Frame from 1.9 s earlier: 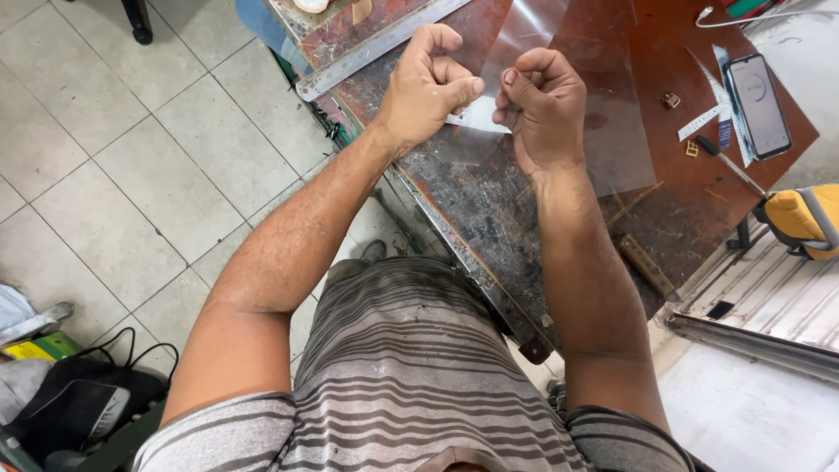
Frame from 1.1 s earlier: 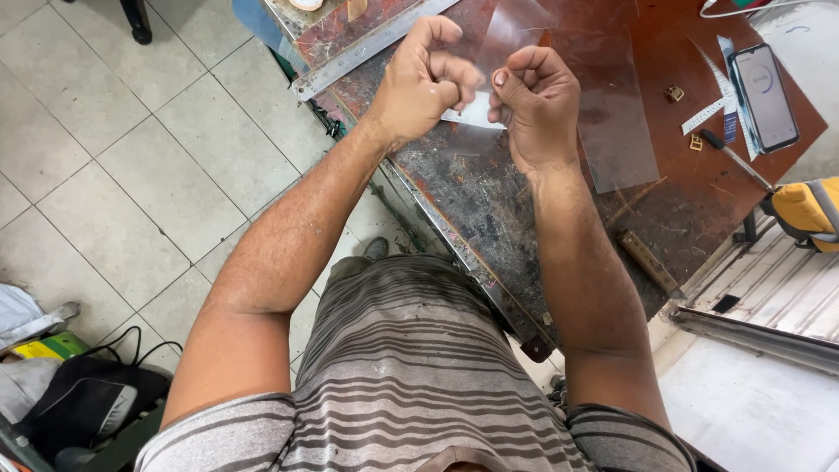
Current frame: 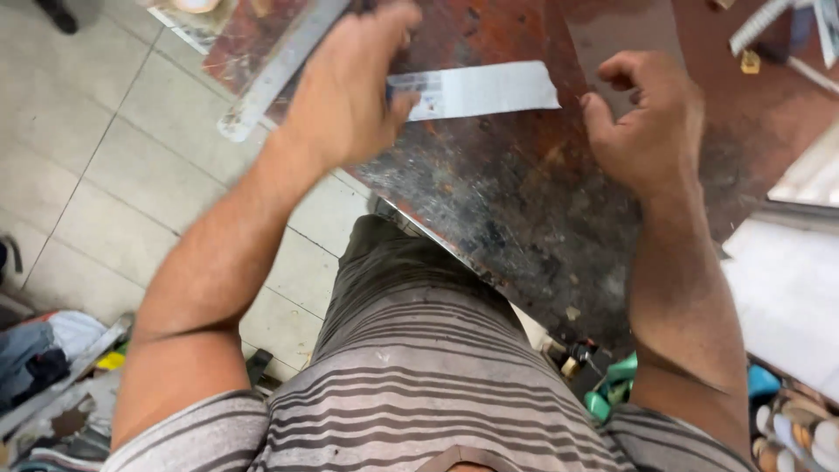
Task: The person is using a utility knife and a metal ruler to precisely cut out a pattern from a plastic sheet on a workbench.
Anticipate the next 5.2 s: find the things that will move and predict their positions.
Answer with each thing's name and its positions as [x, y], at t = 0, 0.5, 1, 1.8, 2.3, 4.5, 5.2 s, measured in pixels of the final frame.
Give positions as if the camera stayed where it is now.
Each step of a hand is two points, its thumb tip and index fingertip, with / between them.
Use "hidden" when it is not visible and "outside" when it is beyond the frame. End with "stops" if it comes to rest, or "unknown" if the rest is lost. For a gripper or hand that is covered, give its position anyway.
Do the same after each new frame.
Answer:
narrow clear plastic strip: [416, 45] [418, 17] stops
wide clear plastic sheet: [627, 31] [627, 31] [632, 92] [585, 127] [556, 149] [561, 123] [561, 123]
printed paper pattern strip: [443, 94] [458, 96] [453, 99] [495, 148] [521, 179] [521, 136] [521, 136]
wooden-handled knife: [704, 255] [704, 255] [704, 255] [704, 255] [704, 255] [704, 255] [714, 204]
left hand: [398, 86]/[394, 42] [420, 110]/[435, 89] [442, 112]/[424, 124] [423, 182]/[428, 184] [495, 188]/[517, 171] [508, 154]/[511, 109] [505, 162]/[511, 104]
right hand: [598, 90]/[609, 71] [617, 196]/[639, 166] [627, 156]/[644, 133] [570, 225]/[557, 201] [546, 188]/[549, 167] [516, 214]/[533, 183] [693, 206]/[703, 180]

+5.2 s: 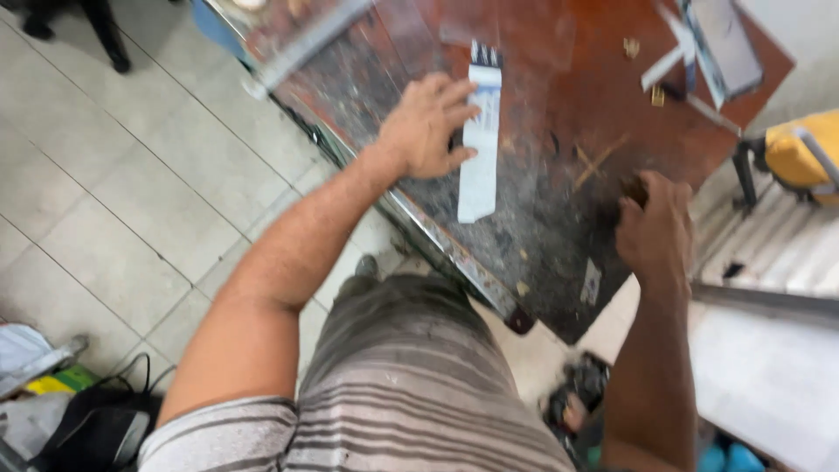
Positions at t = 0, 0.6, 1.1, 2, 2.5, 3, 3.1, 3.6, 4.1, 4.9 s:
wooden-handled knife: [638, 191] [611, 188] [639, 269] [623, 248] [614, 244] [608, 241] [599, 238] [609, 245] [604, 256] [623, 262]
orange and gray sharpening block: hidden outside hidden hidden hidden outside outside [453, 114] [596, 254] [608, 273]
left hand: [473, 160]/[479, 115] [476, 150]/[482, 103] [481, 155]/[487, 109] [487, 147]/[466, 111] outside outside outside [376, 170]/[391, 144] [516, 248]/[508, 249] [522, 262]/[510, 260]
right hand: [627, 205]/[634, 186] [588, 177]/[575, 179] [601, 320]/[639, 268] [639, 249]/[636, 228] unknown

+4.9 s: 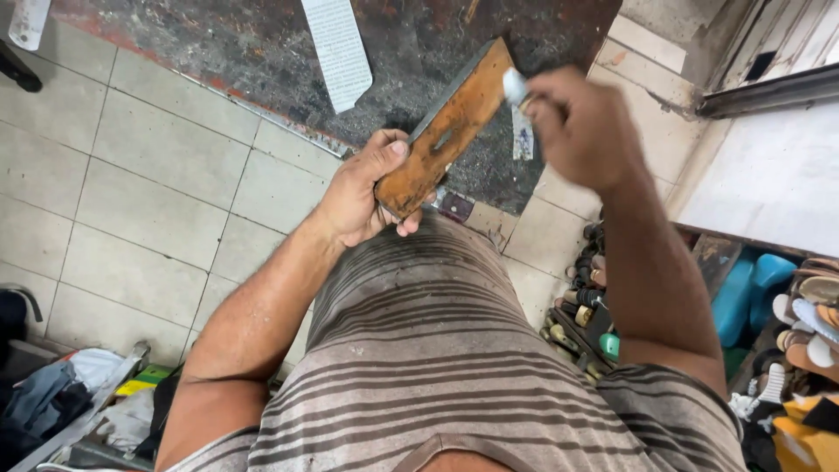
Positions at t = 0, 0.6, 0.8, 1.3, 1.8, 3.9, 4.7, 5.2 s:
wooden-handled knife: [535, 104] [545, 95] [511, 117] [511, 107] [494, 118] [464, 123] [512, 136] [352, 28]
left hand: [403, 149]/[402, 150] [400, 146]/[400, 152] [401, 143]/[401, 149] [400, 142]/[401, 149] [401, 139]/[404, 146] outside outside outside
right hand: [522, 113]/[509, 109] [535, 98]/[529, 83] [501, 125]/[491, 114] [508, 116]/[490, 112] [507, 110]/[498, 101] [449, 103]/[479, 78] [484, 102]/[511, 74] [331, 61]/[334, 6]

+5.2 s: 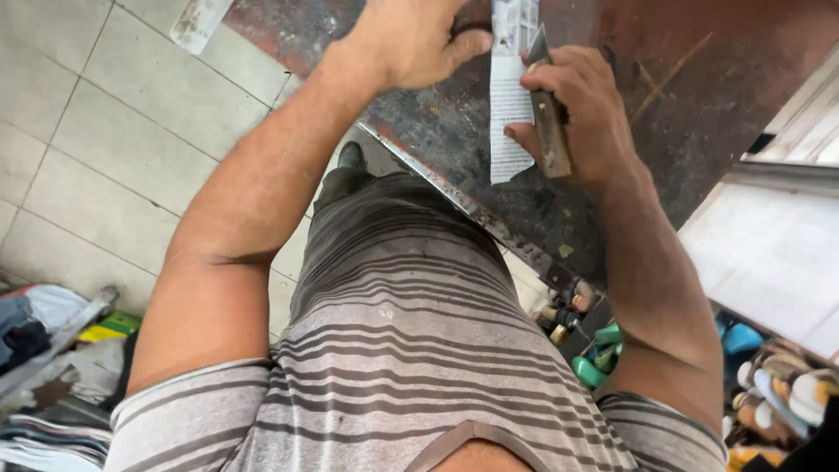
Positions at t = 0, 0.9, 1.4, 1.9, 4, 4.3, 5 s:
wooden-handled knife: [549, 115] [145, 174] outside outside outside outside outside
left hand: [491, 45]/[474, 14] [26, 276]/[63, 209] outside outside outside outside outside
right hand: [516, 137]/[536, 88] [151, 187]/[154, 176] outside outside unknown

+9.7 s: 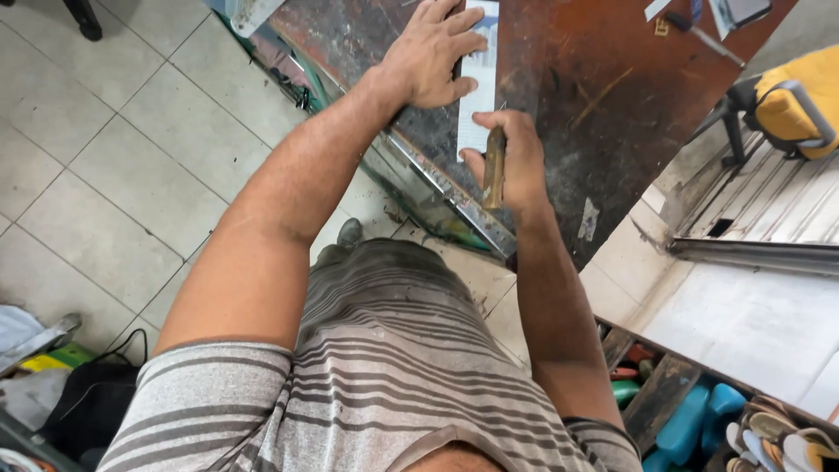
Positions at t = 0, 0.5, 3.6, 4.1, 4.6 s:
left hand: [477, 82]/[487, 38] [477, 86]/[491, 19] unknown

